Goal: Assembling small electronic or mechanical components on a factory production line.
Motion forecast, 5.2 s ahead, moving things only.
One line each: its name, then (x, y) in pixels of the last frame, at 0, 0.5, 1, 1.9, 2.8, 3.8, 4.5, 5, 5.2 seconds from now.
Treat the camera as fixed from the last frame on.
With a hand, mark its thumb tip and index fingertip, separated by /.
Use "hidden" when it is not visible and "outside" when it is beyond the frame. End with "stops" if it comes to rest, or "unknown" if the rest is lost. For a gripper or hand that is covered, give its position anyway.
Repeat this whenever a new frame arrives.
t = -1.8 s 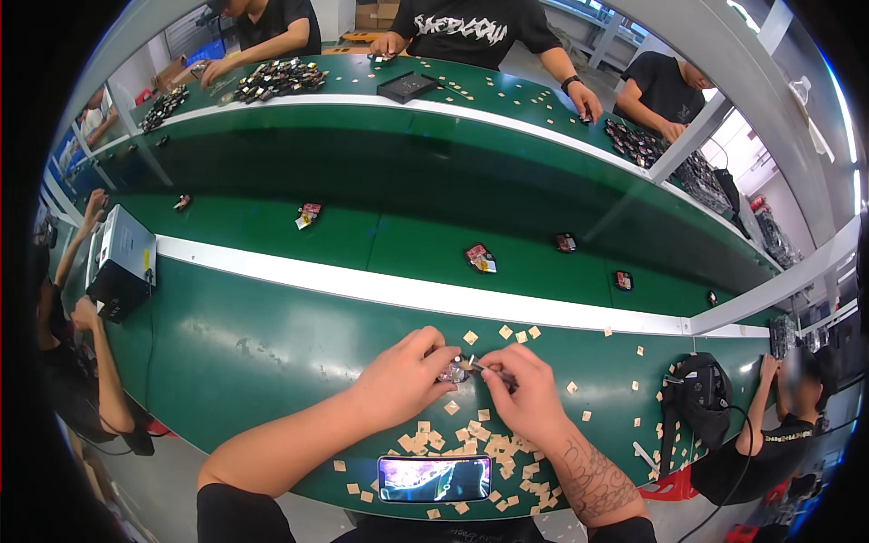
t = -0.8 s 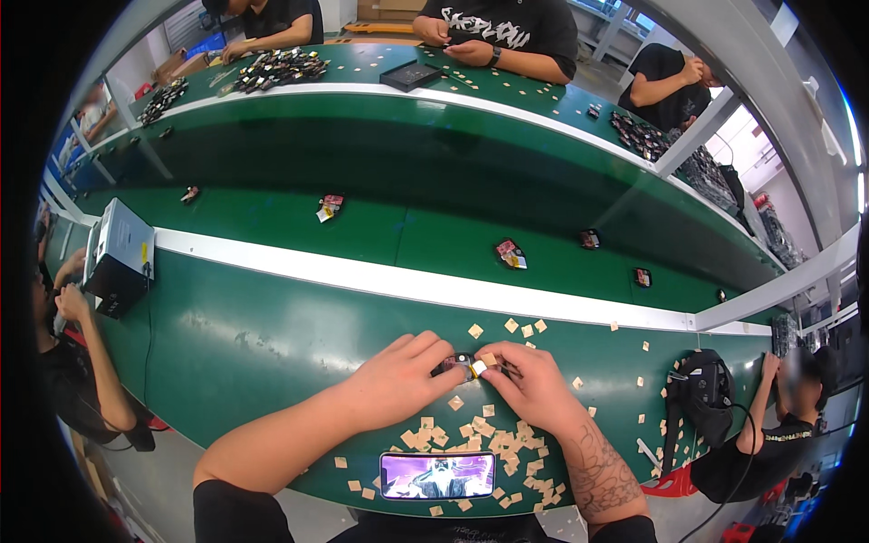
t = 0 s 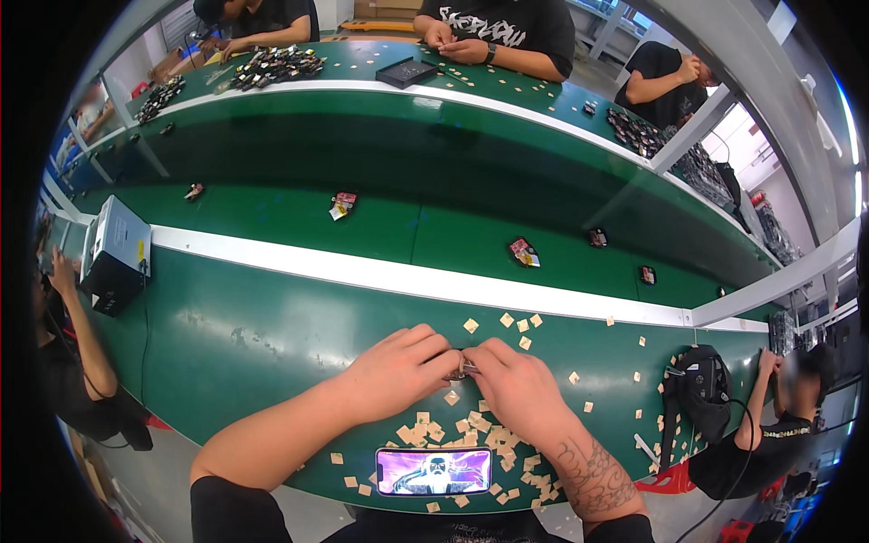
small black electronic module with red board and battery: (462, 367) (461, 362) (461, 363) (459, 368) (549, 244) (594, 250) stops
small black electronic module with red board and battery: (523, 252) (523, 252) (523, 252) (523, 252) (523, 252) (602, 311) (474, 366) (454, 366) (455, 365)
thin dark tweezers: (472, 367) (506, 361) (476, 365) (482, 369) hidden hidden hidden hidden hidden
left hand: (442, 387)/(453, 366) (441, 388)/(456, 371) (439, 389)/(454, 365) (442, 386)/(454, 361) (515, 236)/(521, 228) (517, 317)/(543, 280) (455, 386)/(479, 341) (448, 388)/(462, 337) (444, 385)/(462, 341)
right hand: (476, 374)/(470, 357) (484, 362)/(481, 348) (474, 370)/(470, 356) (463, 369)/(463, 355) (501, 335)/(508, 319) (507, 351)/(503, 337) (485, 380)/(479, 368) (496, 355)/(492, 350) (501, 347)/(505, 344)

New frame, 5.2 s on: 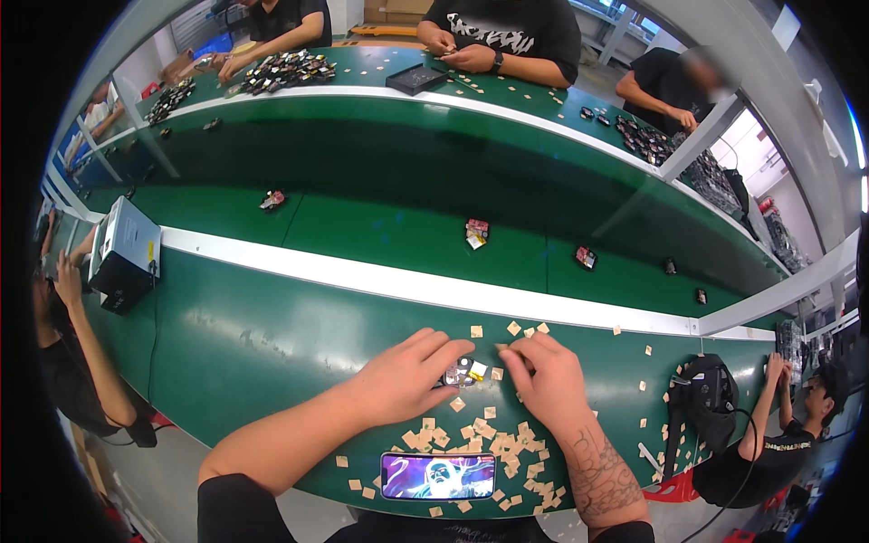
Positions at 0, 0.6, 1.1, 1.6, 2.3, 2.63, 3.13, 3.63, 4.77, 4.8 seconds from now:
small black electronic module with red board and battery: (460, 372) (464, 376) (461, 375) (467, 383) (471, 380) (472, 383) (475, 377) (501, 380) hidden hidden
small black electronic module with red board and battery: (477, 232) (477, 232) (477, 232) (477, 232) (477, 232) (477, 232) (477, 232) (477, 232) (595, 279) (595, 282)
left hand: (451, 391)/(469, 348) (454, 397)/(461, 385) (450, 396)/(456, 384) (455, 398)/(461, 375) (458, 398)/(468, 371) (457, 402)/(466, 373) (455, 403)/(466, 378) (453, 375)/(464, 357) (539, 274)/(562, 258) (541, 276)/(564, 261)
right hand: (508, 354)/(511, 351) (484, 379)/(481, 368) (478, 382)/(474, 367) (477, 382)/(475, 365) (475, 377)/(473, 362) (482, 384)/(483, 369) (478, 379)/(482, 365) (471, 374)/(473, 358) (558, 324)/(551, 304) (562, 324)/(556, 305)

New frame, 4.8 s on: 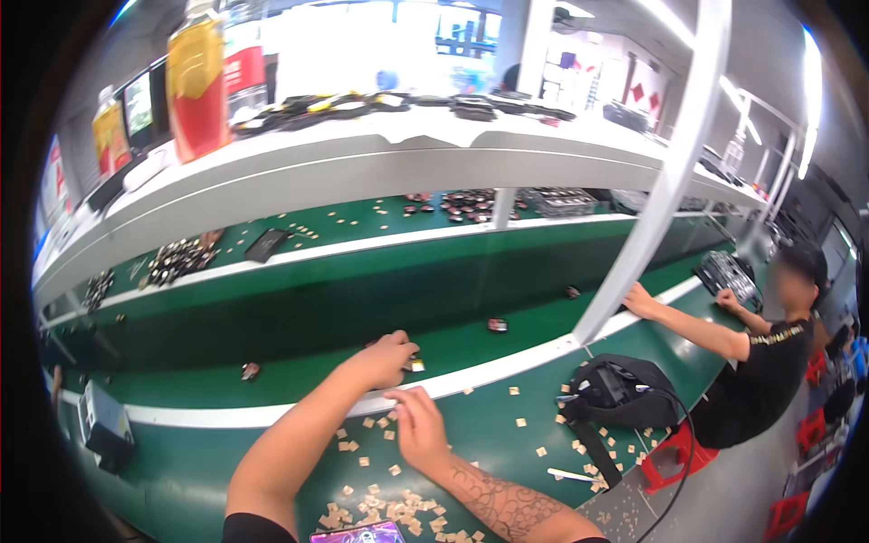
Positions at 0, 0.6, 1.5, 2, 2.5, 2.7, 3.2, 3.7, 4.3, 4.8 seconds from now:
small black electronic module with red board and battery: (413, 362) (354, 455) (358, 465) (351, 473) (358, 473) (359, 473) (360, 469) (361, 472) (356, 472) (353, 464)
thin dark tweezers: hidden (382, 447) (377, 461) (369, 460) (379, 460) (380, 460) (385, 454) (374, 464) (371, 465) (377, 454)
left hand: (398, 372)/(415, 351) (353, 473)/(349, 443) (357, 481)/(347, 453) (347, 485)/(342, 465) (354, 489)/(347, 460) (354, 487)/(349, 461) (354, 488)/(353, 473) (353, 487)/(348, 472) (353, 486)/(345, 465) (347, 478)/(337, 455)
right hand: (396, 406)/(385, 394) (372, 447)/(371, 448) (378, 462)/(369, 455) (361, 466)/(353, 455) (370, 470)/(363, 462) (370, 467)/(362, 458) (375, 466)/(365, 457) (365, 469)/(356, 458) (359, 469)/(354, 460) (364, 464)/(356, 448)

